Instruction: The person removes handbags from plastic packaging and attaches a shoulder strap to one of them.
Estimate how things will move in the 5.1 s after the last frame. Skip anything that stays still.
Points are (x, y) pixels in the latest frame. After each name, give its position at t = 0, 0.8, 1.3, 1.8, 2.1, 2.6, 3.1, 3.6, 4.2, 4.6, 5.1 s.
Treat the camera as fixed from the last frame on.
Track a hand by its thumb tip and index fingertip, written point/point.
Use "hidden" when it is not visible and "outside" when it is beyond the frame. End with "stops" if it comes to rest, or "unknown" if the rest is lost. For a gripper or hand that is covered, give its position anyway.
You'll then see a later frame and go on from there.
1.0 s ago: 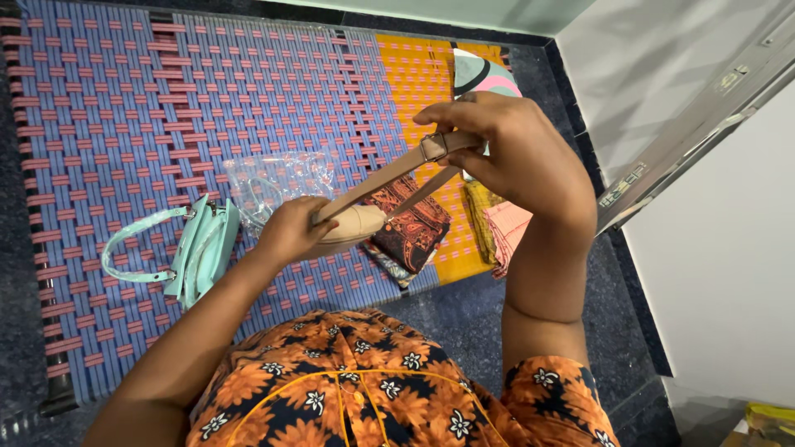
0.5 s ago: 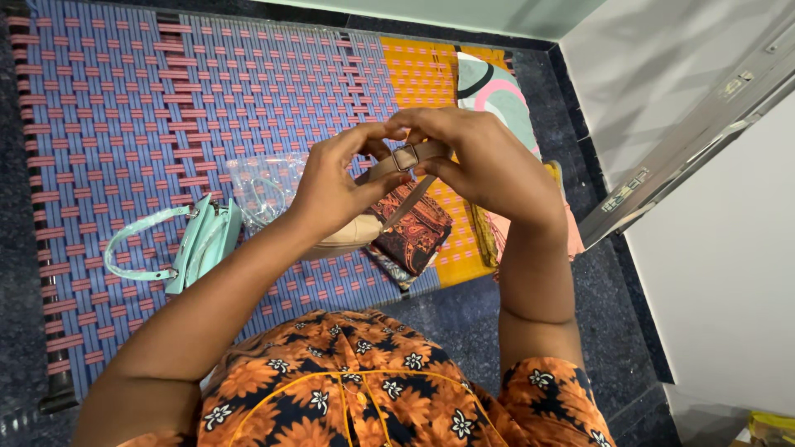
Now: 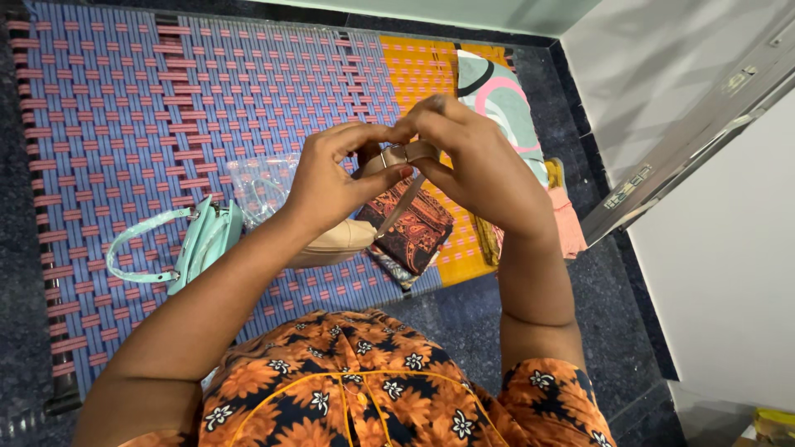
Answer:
beige handbag with shoulder strap: (329, 243) (317, 238) (317, 244) (319, 240) (320, 235) (323, 238) (324, 236) (328, 230) (344, 245) (347, 240) (319, 227)
left hand: (406, 177)/(400, 140) (393, 161)/(398, 139) (378, 167)/(385, 147) (369, 175)/(374, 151) (366, 177)/(369, 154) (353, 184)/(355, 160) (336, 192)/(334, 167) (323, 200)/(319, 177) (311, 217)/(308, 198) (301, 223)/(302, 207) (307, 202)/(305, 187)
right hand: (411, 162)/(399, 131) (417, 137)/(414, 136) (419, 129)/(417, 127) (435, 122)/(429, 120) (439, 121)/(432, 118) (440, 120)/(434, 118) (450, 117)/(441, 114) (471, 112)/(463, 106) (554, 93)/(550, 96) (582, 114)/(575, 94) (523, 147)/(537, 100)

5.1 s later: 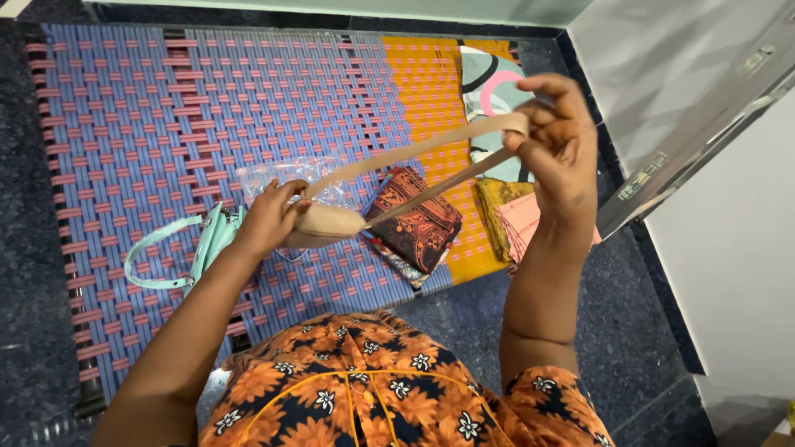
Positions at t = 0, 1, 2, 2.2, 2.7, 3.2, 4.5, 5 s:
beige handbag with shoulder strap: (318, 225) (323, 214) (347, 237) (343, 243) (353, 244) (349, 215) (380, 262) (377, 302)
left hand: (308, 201)/(306, 186) (338, 191)/(336, 176) (342, 209)/(341, 190) (334, 215)/(333, 195) (313, 235)/(313, 218) (352, 188)/(348, 174) (362, 288)/(360, 277) (352, 317)/(352, 299)
right hand: (517, 135)/(529, 86) (466, 149)/(556, 73) (618, 28)/outside (653, 3)/outside outside unknown

